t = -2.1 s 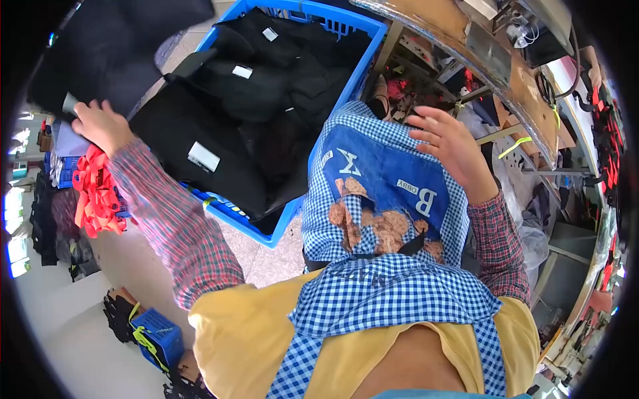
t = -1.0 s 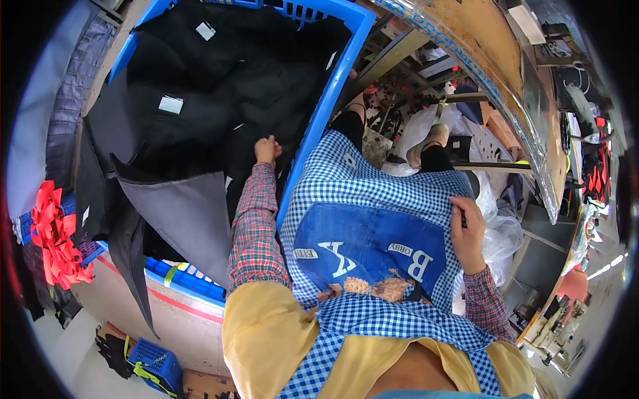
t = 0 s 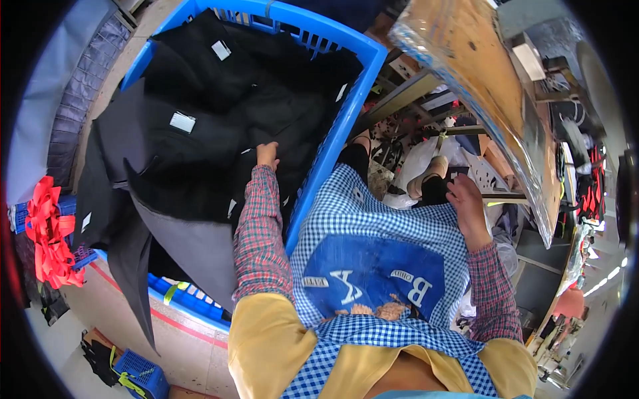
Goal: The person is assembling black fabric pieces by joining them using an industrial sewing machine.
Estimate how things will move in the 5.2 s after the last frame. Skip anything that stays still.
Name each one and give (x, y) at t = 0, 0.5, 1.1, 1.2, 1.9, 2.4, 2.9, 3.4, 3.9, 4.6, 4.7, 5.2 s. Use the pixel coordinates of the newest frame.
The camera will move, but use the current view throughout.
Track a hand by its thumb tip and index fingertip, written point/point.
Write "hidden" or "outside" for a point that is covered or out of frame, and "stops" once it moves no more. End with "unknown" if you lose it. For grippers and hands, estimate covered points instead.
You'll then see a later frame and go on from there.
black mesh fabric panel with white label: (285, 118) (295, 106) hidden hidden (536, 339) (527, 377) (531, 367) (516, 302) (506, 234) (513, 262) (530, 288) (540, 381)
black mesh fabric panel with white label: hidden hidden hidden hidden (317, 340) (497, 347) hidden hidden hidden hidden hidden (483, 382)
left hand: (276, 142)/(270, 143) (275, 112)/(271, 123) (304, 211)/(316, 204) (342, 257)/(354, 246) (437, 304)/(464, 286) (497, 338)/(493, 325) (505, 304)/(528, 270) (566, 167)/(555, 147) (544, 99)/(532, 82) (562, 138)/(547, 113) (567, 188)/(537, 159) (523, 345)/(509, 342)
right hand: (458, 181)/(459, 172) (465, 187)/(459, 178) (437, 264)/(467, 229) (423, 289)/(432, 258) (569, 329)/(573, 318) (508, 309)/(525, 275) (531, 282)/(526, 269) (553, 202)/(543, 187) (545, 138)/(534, 126) (549, 158)/(535, 144) (574, 212)/(558, 178) (506, 337)/(519, 306)

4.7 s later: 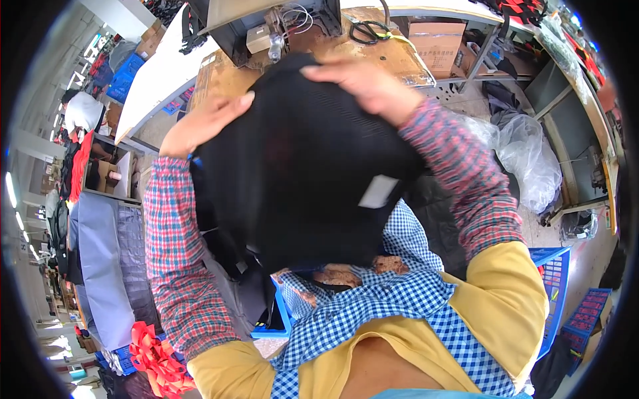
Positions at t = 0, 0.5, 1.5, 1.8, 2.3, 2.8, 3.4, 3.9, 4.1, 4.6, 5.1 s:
black mesh fabric panel with white label: (305, 165) (400, 201) (427, 247) (408, 185) (355, 123) (343, 99) (343, 91) (345, 92) (342, 93) (466, 153) (428, 200)
black mesh fabric panel with white label: hidden (293, 266) (341, 247) (283, 203) (251, 156) (252, 143) (254, 134) (222, 148) (217, 155) (255, 209) (306, 214)
left hand: (251, 102)/(248, 113) (392, 201)/(363, 213) (372, 214)/(362, 204) (289, 131)/(275, 138) (253, 80)/(244, 89) (251, 67)/(244, 79) (251, 53)/(244, 65) (194, 85)/(188, 103) (189, 98)/(190, 111) (216, 168)/(211, 172) (316, 229)/(308, 215)
right hand: (309, 72)/(303, 73) (414, 209)/(383, 172) (393, 198)/(402, 202) (368, 98)/(383, 107) (314, 62)/(328, 64) (310, 53)/(318, 54) (312, 45)/(318, 48) (311, 39)/(324, 41) (307, 46)/(321, 47) (457, 39)/(463, 38) (412, 57)/(416, 66)

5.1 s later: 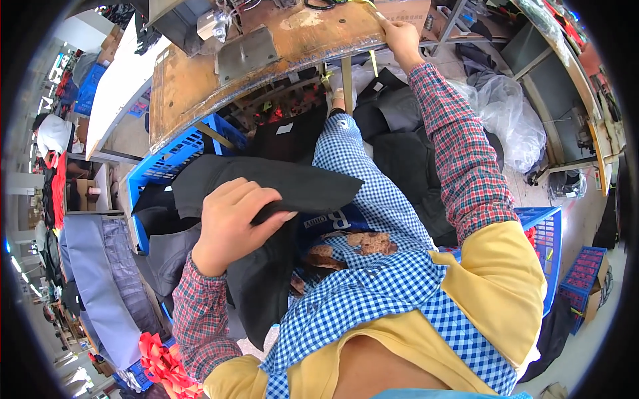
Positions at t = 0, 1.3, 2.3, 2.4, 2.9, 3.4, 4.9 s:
black mesh fabric panel with white label: (275, 199) (343, 191) (423, 224) (384, 198) (332, 99) (317, 65) (336, 65)
black mesh fabric panel with embossed logo: hidden hidden (275, 234) (257, 217) (218, 151) (215, 129) (202, 159)
left hand: (287, 214)/(276, 201) (373, 178)/(369, 161) (347, 165)/(349, 156) (298, 139)/(299, 130) (221, 71)/(216, 67) (212, 53)/(212, 52) (172, 94)/(175, 90)
right hand: (380, 21)/(385, 30) (420, 182)/(393, 151) (388, 190)/(368, 178) (358, 153)/(360, 148) (279, 43)/(295, 42) (260, 24)/(275, 24) (290, 16)/(300, 15)

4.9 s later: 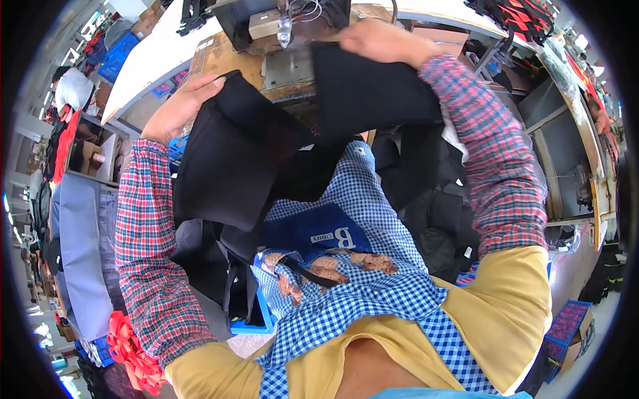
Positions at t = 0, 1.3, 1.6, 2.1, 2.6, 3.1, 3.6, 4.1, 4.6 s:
black mesh fabric panel with white label: (377, 95) (435, 220) (435, 220) (435, 220) (435, 220) (435, 220) hidden hidden hidden
black mesh fabric panel with embossed logo: (235, 150) (361, 180) (375, 151) (375, 93) (377, 94) (473, 111) (420, 166) hidden hidden
black mesh fabric panel with embossed shield: hidden hidden hidden hidden hidden (261, 197) (260, 197) (363, 221) (400, 245)
left hand: (223, 78)/(223, 75) (304, 128)/(312, 110) (326, 115)/(333, 103) (324, 75)/(328, 65) (318, 77)/(323, 68) (230, 173)/(230, 159) (253, 204)/(241, 195) (304, 211)/(303, 195) (331, 172)/(355, 178)
right hand: (352, 39)/(359, 40) (375, 129)/(371, 126) (366, 92)/(367, 90) (341, 40)/(349, 36) (333, 42)/(346, 40) (481, 65)/(482, 58) (301, 185)/(295, 174) (456, 139)/(433, 122) (497, 188)/(487, 167)

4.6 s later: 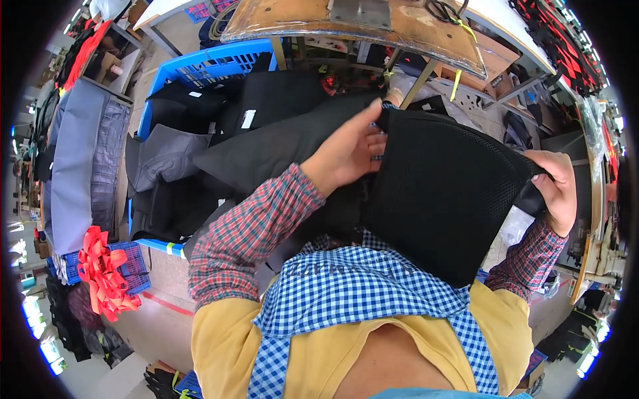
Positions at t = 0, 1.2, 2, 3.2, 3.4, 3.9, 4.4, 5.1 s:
black mesh fabric panel with embossed shield: (444, 190) (236, 207) (303, 123) (284, 103) (297, 119) (431, 167) (429, 215) (416, 104)
black mesh fabric panel with white label: hidden hidden hidden hidden hidden (341, 63) (376, 77) (314, 74)
left hand: (379, 111)/(397, 126) (123, 279)/(141, 273) (304, 12)/(308, 14) unknown
right hand: (528, 173)/(522, 152) (261, 82)/(214, 17) (333, 29)/(324, 26) (353, 7)/(350, 6) (361, 14)/(356, 15) (487, 83)/(489, 52) (465, 186)/(477, 169) (447, 35)/(458, 44)

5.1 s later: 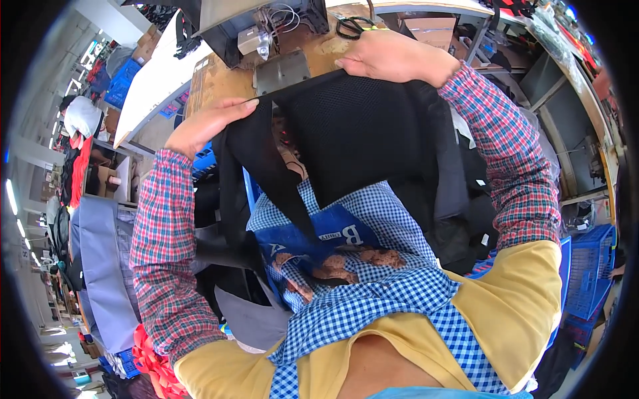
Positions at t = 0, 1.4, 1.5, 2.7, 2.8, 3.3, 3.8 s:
black mesh fabric panel with embossed shield: (364, 135) (351, 83) (352, 83) (554, 218) stops
black mesh fabric panel with white label: (255, 165) (252, 124) (253, 123) (526, 162) (528, 166) (430, 163) (362, 236)
left hand: (255, 104)/(255, 109) (258, 59)/(257, 63) (259, 59)/(258, 63) (333, 243)/(343, 221) (362, 258)/(355, 246) (298, 279)/(302, 260) (249, 247)/(253, 233)
right hand: (343, 65)/(363, 63) (321, 26)/(333, 27) (322, 27)/(332, 27) (567, 145)/(548, 100) (549, 125)/(537, 94) (325, 257)/(333, 218) (316, 240)/(324, 203)

